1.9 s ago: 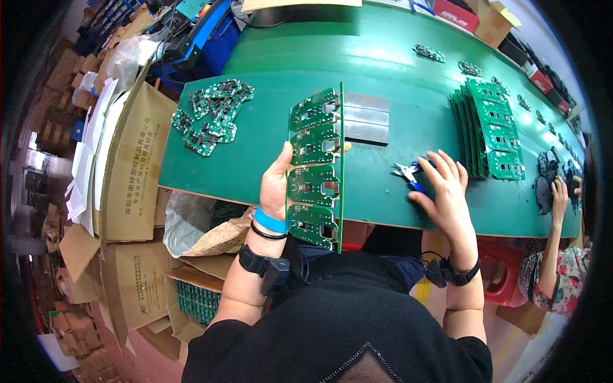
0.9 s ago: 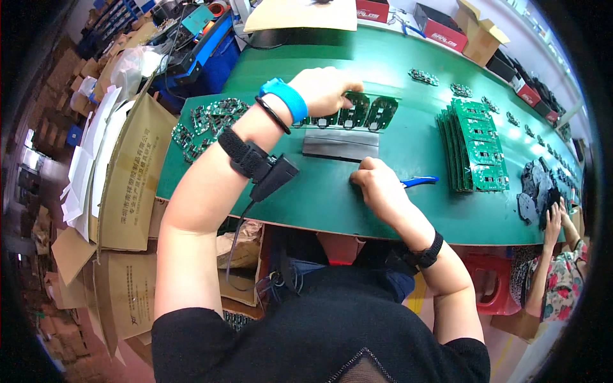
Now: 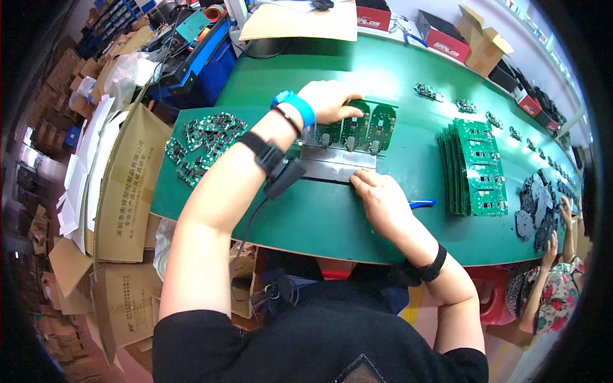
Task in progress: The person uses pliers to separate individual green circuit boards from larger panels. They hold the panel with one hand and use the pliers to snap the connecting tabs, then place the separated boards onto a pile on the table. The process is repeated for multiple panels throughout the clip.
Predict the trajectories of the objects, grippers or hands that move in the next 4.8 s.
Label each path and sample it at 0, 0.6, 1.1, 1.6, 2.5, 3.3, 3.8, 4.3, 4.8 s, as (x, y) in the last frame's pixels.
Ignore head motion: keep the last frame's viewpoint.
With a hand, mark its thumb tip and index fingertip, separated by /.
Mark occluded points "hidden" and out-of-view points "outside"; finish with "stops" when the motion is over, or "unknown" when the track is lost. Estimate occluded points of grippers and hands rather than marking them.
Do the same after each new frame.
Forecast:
green circuit board panel: (349, 126) (341, 129) (330, 137) (339, 132) hidden hidden hidden hidden hidden
small green circuit board: hidden hidden hidden hidden (328, 119) (389, 101) (342, 73) (341, 76) (351, 77)
small green circuit board: hidden hidden hidden hidden (359, 131) (390, 180) (388, 180) stops
thin green panel edge strip: hidden (337, 161) (334, 197) stops
left hand: (362, 113)/(357, 99) (360, 103)/(353, 110) (349, 107)/(345, 121) (326, 127)/(332, 122) (326, 97)/(324, 99) (393, 79)/(386, 74) (334, 45)/(330, 60) (399, 97)/(390, 81) (350, 85)/(339, 67)
right hand: (362, 194)/(355, 179) (385, 164)/(385, 168) (373, 168)/(355, 145) (365, 130)/(364, 123) (362, 115)/(363, 113) (373, 178)/(367, 167) stops

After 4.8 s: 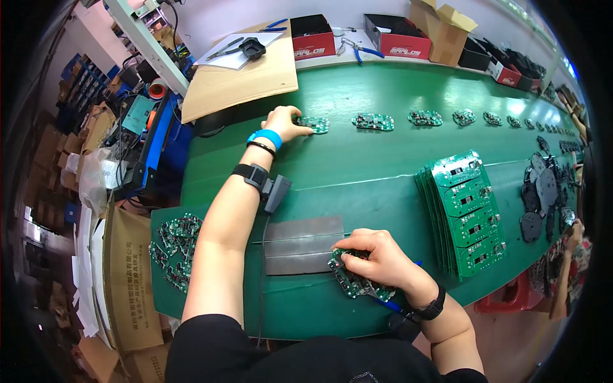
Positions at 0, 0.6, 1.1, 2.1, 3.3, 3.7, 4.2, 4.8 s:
blue-handled cutting pliers: (388, 303) (388, 303) (388, 303) (388, 303) (388, 303) (382, 292) (376, 280) (367, 290)
green circuit board panel: (469, 213) (469, 213) (469, 213) (469, 213) (463, 196) (326, 247) (265, 270) (271, 281)
small green circuit board: (311, 124) (331, 142) stops
small green circuit board: hidden (335, 192) (275, 135) (269, 154) stops
small green circuit board: (349, 274) (372, 271) (350, 254) (219, 150) (195, 216) stops
left hand: (312, 134)/(298, 115) (335, 185)/(340, 162) (268, 124)/(251, 110) (222, 145)/(202, 147) (304, 263)/(312, 255) (303, 272)/(323, 231) (222, 255)/(259, 239) (230, 266)/(269, 254)
right hand: (345, 258)/(338, 247) (369, 219)/(370, 196) (375, 215)/(367, 204) (360, 241)/(357, 230) (456, 231)/(492, 180) (339, 294)/(369, 230) (387, 295)/(401, 259) (369, 299)/(376, 272)

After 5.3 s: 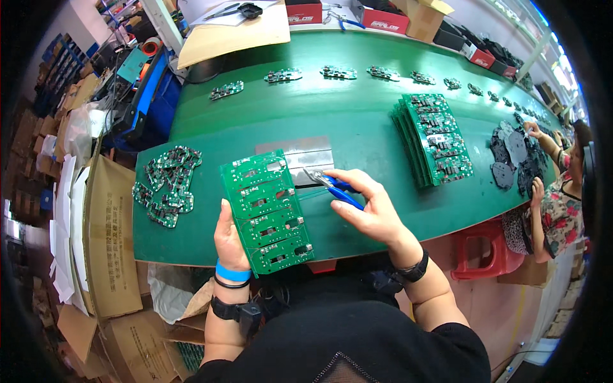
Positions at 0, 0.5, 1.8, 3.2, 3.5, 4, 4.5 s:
blue-handled cutting pliers: (332, 186) (310, 180) (309, 182) (302, 200) (301, 199) (329, 185) (321, 189)
green circuit board panel: (267, 212) (279, 216) (278, 216) (271, 207) (272, 207) (260, 209) (264, 206)
left hand: (224, 198)/(264, 183) (244, 201)/(279, 188) (247, 201)/(273, 183) (238, 191)/(269, 175) (234, 190)/(269, 175) (219, 194)/(263, 179) (220, 188)/(261, 166)
right hand: (336, 207)/(332, 172) (330, 195)/(319, 158) (328, 195)/(316, 162) (327, 214)/(310, 177) (327, 214)/(309, 178) (343, 198)/(336, 169) (336, 202)/(330, 169)

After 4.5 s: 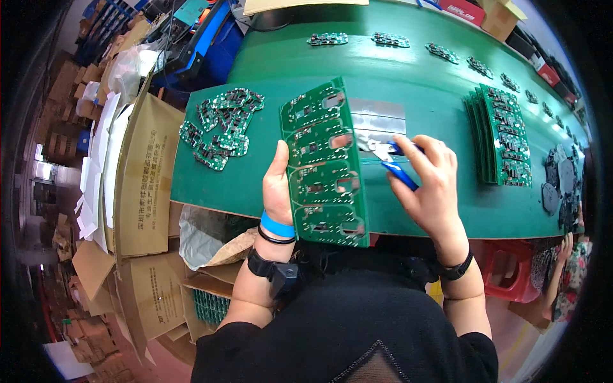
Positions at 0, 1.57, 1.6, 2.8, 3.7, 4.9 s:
blue-handled cutting pliers: (389, 157) (360, 180) (360, 180) (358, 176) (399, 151) (361, 194)
green circuit board panel: (325, 163) (323, 150) (323, 151) (319, 150) (320, 154) (319, 137)
left hand: (279, 136)/(328, 120) (283, 124)/(317, 112) (283, 124)/(317, 112) (271, 126)/(311, 114) (274, 131)/(321, 115) (275, 106)/(319, 97)
right hand: (398, 175)/(400, 139) (386, 201)/(374, 157) (385, 201)/(374, 158) (381, 196)/(372, 157) (406, 169)/(412, 133) (390, 213)/(375, 174)

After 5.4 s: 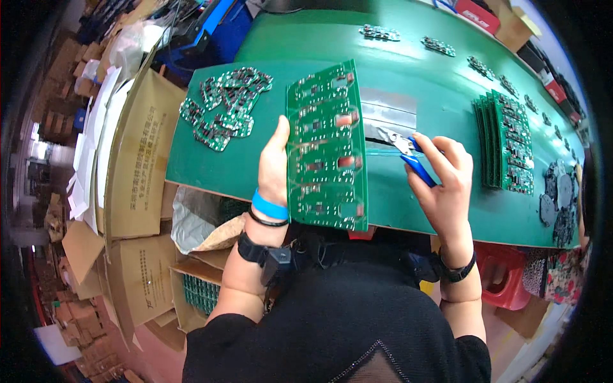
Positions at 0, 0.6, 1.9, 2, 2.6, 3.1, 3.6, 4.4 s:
blue-handled cutting pliers: (409, 152) (427, 181) (444, 174) stops
green circuit board panel: (326, 146) (330, 156) (378, 84) (381, 87) (379, 78) (378, 73) (372, 85) (375, 89)
left hand: (284, 115)/(337, 108) (289, 122)/(345, 117) (381, 79)/(389, 65) (384, 81)/(392, 67) (396, 69)/(394, 49) (394, 64)/(385, 54) (393, 62)/(382, 68) (362, 82)/(372, 76)
right hand: (413, 171)/(419, 138) (434, 200)/(441, 166) (371, 164)/(368, 160) (377, 162)/(372, 158) (380, 158)/(377, 151) (384, 163)/(380, 150) (427, 125)/(425, 124) (407, 94)/(406, 85)

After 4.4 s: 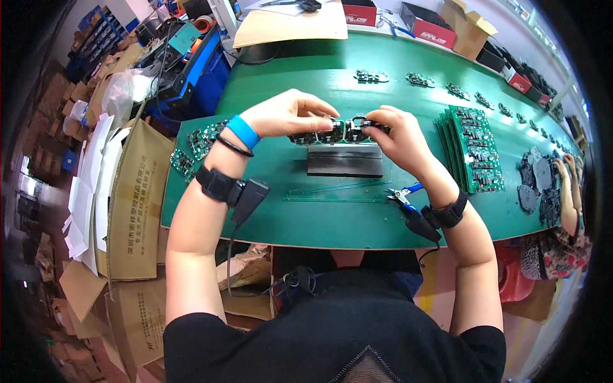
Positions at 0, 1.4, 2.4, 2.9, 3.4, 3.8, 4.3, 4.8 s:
small green circuit board: hidden (327, 89) (295, 68) stops
small green circuit board: hidden (378, 157) (373, 149) (249, 85) (250, 79) (257, 64) stops
small green circuit board: hidden (399, 167) (403, 167) (399, 175) (395, 183) (393, 189) (381, 182) (380, 184)
toothed green panel edge strip: hidden (339, 146) (339, 146) (339, 146) (342, 150) (334, 168) (325, 190) (325, 190)
left hand: (327, 127)/(337, 120) (321, 65)/(312, 67) (378, 133)/(385, 103) (240, 78)/(232, 80) (243, 68)/(232, 73) (336, 326)/(401, 299) outside outside
right hand: (368, 130)/(367, 123) (383, 143)/(383, 139) (387, 138)/(385, 129) (388, 160)/(387, 147) (384, 170)/(390, 167) (372, 177)/(378, 167) (371, 158)/(360, 149) (369, 164)/(360, 155)

